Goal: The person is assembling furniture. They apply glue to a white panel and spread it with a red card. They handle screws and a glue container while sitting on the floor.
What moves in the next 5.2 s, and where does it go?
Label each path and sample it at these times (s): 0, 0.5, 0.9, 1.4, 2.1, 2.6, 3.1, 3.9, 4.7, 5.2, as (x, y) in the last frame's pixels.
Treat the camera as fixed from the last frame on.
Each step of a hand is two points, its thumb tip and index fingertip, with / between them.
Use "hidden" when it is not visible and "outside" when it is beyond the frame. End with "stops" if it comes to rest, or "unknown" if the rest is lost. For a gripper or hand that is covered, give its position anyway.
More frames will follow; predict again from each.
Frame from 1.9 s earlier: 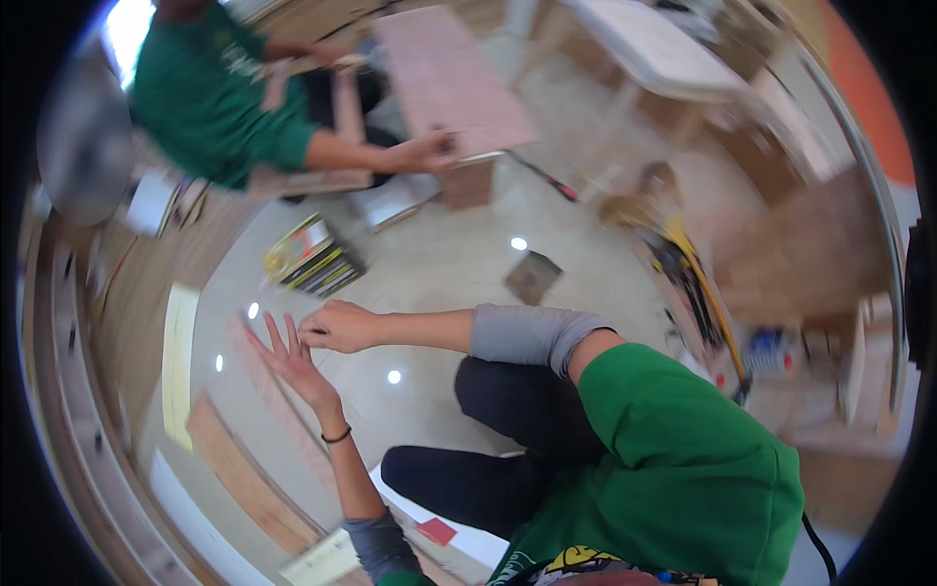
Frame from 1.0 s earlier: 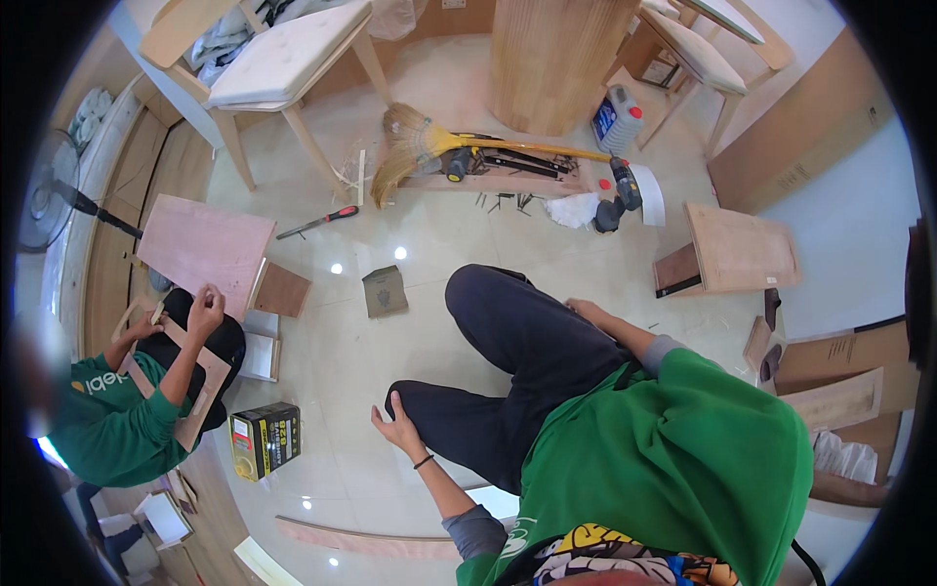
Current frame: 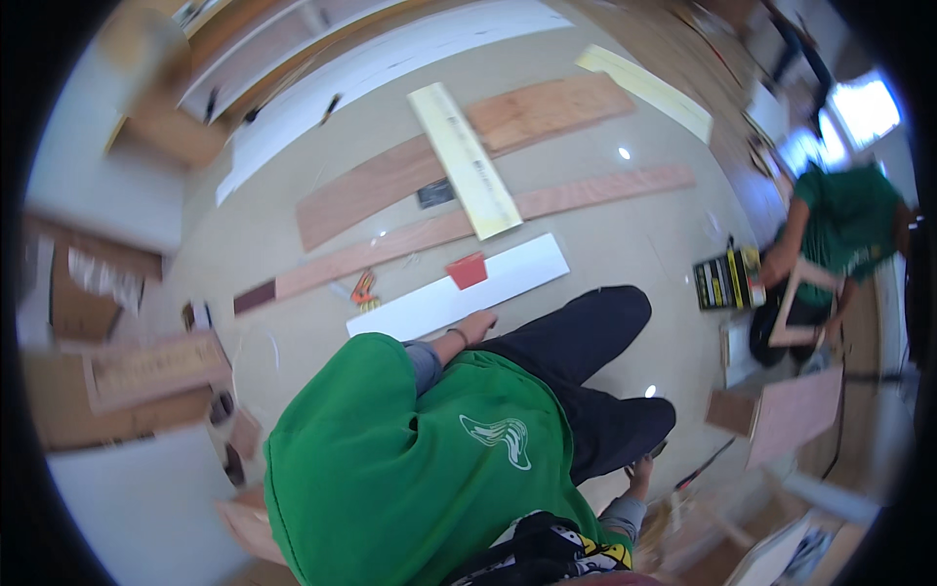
left hand: (488, 327)/(491, 325) (459, 395)/(416, 394) (449, 386)/(419, 384) (397, 376)/(394, 372) (457, 362)/(393, 339) (437, 369)/(371, 362) (432, 374)/(362, 363) (485, 362)/(428, 324) (607, 110)/(572, 61) (601, 145)/(593, 140)
right hand: (639, 449)/(638, 449) (713, 331)/(716, 322) (589, 350)/(608, 332) (584, 353)/(603, 335) (621, 365)/(601, 335) (588, 334)/(600, 318) (590, 349)/(616, 323) (579, 393)/(616, 374) (573, 396)/(608, 376) (575, 392)/(607, 374)

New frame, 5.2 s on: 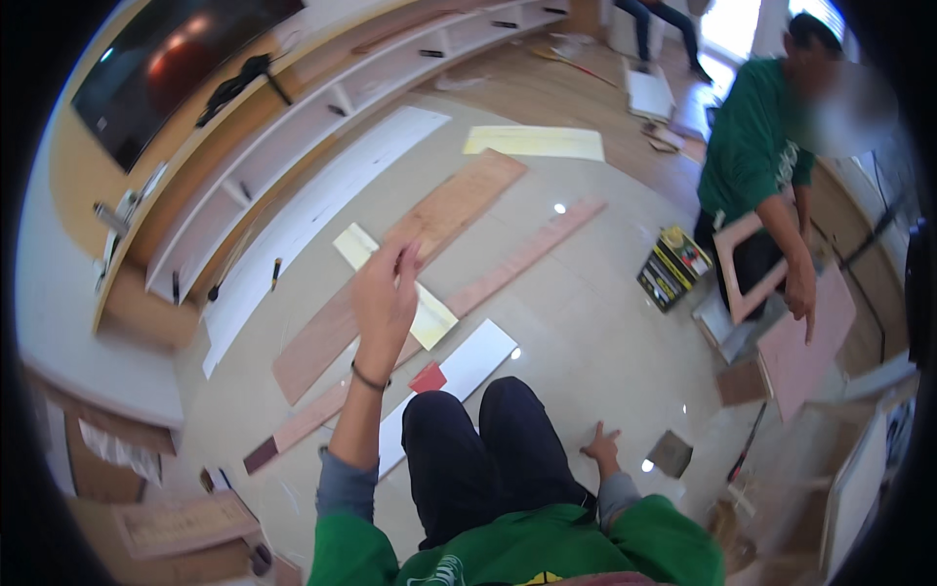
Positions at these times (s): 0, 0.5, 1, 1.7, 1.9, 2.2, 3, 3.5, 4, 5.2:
left hand: (411, 248)/(410, 247) (484, 326)/(481, 324) (547, 334)/(537, 329) (529, 332)/(511, 337) (519, 337)/(508, 332) (484, 335)/(476, 323) (507, 349)/(509, 333) (566, 343)/(572, 342) (586, 459)/(605, 420) (452, 362)/(436, 321)
right hand: (578, 450)/(602, 419) (565, 443)/(591, 420) (591, 522)/(607, 526) (646, 550)/(647, 564) (680, 561)/(667, 583) (691, 564)/outside (670, 562)/outside outside (592, 445)/(593, 438) (601, 407)/(594, 406)

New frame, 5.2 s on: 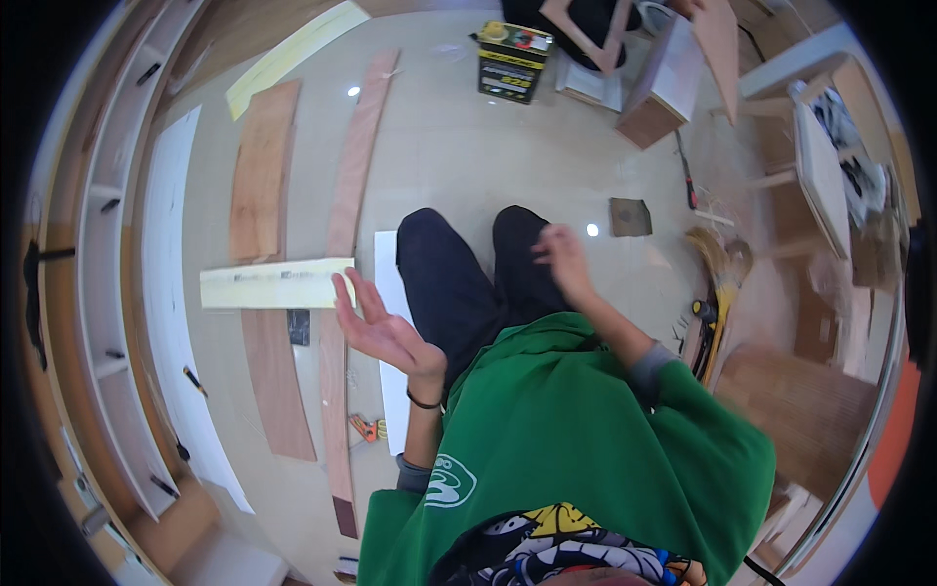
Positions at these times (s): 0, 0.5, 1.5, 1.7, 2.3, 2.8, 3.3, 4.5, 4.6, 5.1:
red spreader card: (378, 334) (378, 334) (378, 334) (378, 334) (373, 325) (378, 326) (374, 325) (385, 385) stops
black and yellow adhesive can: (511, 62) (511, 62) (527, 63) (518, 65) (484, 157) stops
left hand: (395, 316)/(341, 288) (486, 338)/(422, 286) (398, 329)/(392, 364) (395, 327)/(392, 361) (379, 323)/(375, 348) (430, 353)/(381, 358) (429, 349)/(389, 351) (393, 391)/(390, 385) stops
right hand: (551, 229)/(542, 232) (509, 295)/(501, 283) (550, 67)/(565, 48) (530, 68)/(538, 45) (502, 159)/(515, 120) (419, 288)/(404, 272) (385, 332)/(377, 297) (421, 355)/(396, 348) (436, 310)/(408, 304) (402, 285)/(385, 265)

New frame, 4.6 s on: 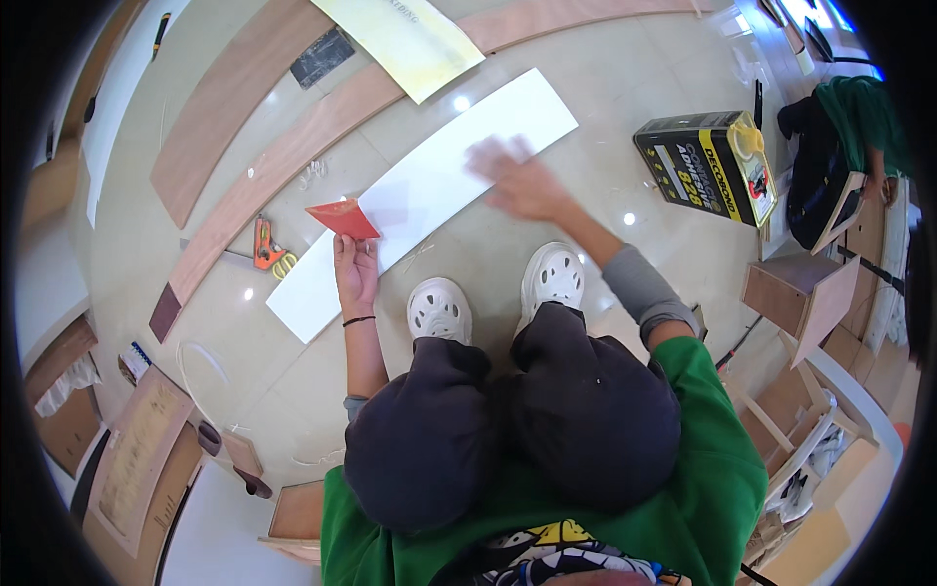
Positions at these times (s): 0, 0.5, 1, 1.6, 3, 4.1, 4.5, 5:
red spreader card: (344, 218) (343, 210) (362, 192) (381, 198) (369, 198) (345, 225) (398, 195) (430, 173)
black and yellow adhesive can: (706, 167) (706, 167) (706, 167) (712, 160) (688, 155) (691, 164) stops
left hand: (343, 238)/(347, 229) (335, 227)/(342, 216) (352, 192)/(360, 187) (373, 205)/(376, 198) (345, 205)/(348, 197) (324, 242)/(328, 228) (375, 209)/(375, 202) (414, 124)/(408, 116)
right hand: (488, 201)/(470, 164) (487, 138)/(497, 101) (673, 203)/(723, 222) (694, 176)/(738, 173) (677, 187)/(722, 165) (612, 40)/(625, 20) (592, 52)/(593, 46) (561, 80)/(561, 74)

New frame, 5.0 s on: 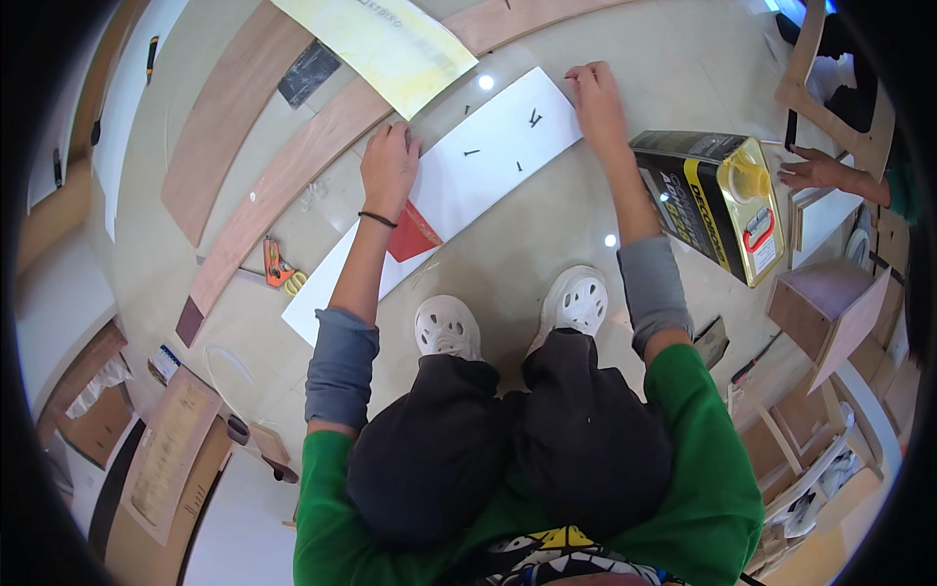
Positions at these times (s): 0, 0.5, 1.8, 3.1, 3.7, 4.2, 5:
bunch of black screws: (520, 135) (527, 124) (535, 162) (511, 5) (534, 49) (490, 52) (495, 45)
left hand: (412, 141)/(405, 133) (416, 150)/(409, 143) (459, 120)/(463, 112) (346, 60)/(359, 77) (346, 149)/(324, 111) (342, 147)/(319, 118) (337, 138)/(318, 94)
right hand: (571, 82)/(571, 75) (534, 138)/(528, 124) (525, 159)/(533, 162) (502, 4)/(514, 4) (521, 47)/(524, 54) (478, 58)/(491, 58) (483, 64)/(488, 59)

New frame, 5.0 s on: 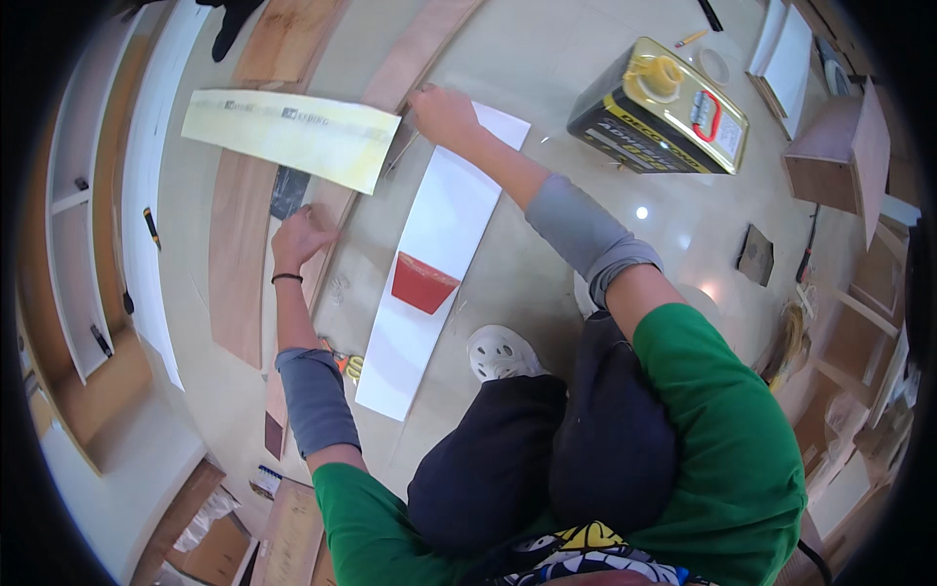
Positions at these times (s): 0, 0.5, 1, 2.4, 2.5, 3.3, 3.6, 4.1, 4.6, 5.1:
bunch of black screws: (414, 100) (390, 166) (403, 150) (460, 161) (500, 183) (663, 356) (683, 382) hidden hidden hidden
left hand: (337, 235)/(306, 206) (335, 235)/(303, 208) (354, 141)/(341, 131) (455, 188)/(446, 211) (530, 208)/(509, 217) (722, 355)/(735, 345) (669, 317)/(692, 304) (499, 301)/(499, 280) (397, 329)/(382, 319) (427, 350)/(371, 334)
right hand: (418, 119)/(420, 113) (402, 172)/(401, 168) (415, 167)/(414, 163) (460, 139)/(449, 161) (505, 152)/(491, 173) (719, 304)/(719, 310) (695, 373)/(694, 378) (718, 414)/(716, 413) (677, 262)/(679, 241) (491, 214)/(476, 202)

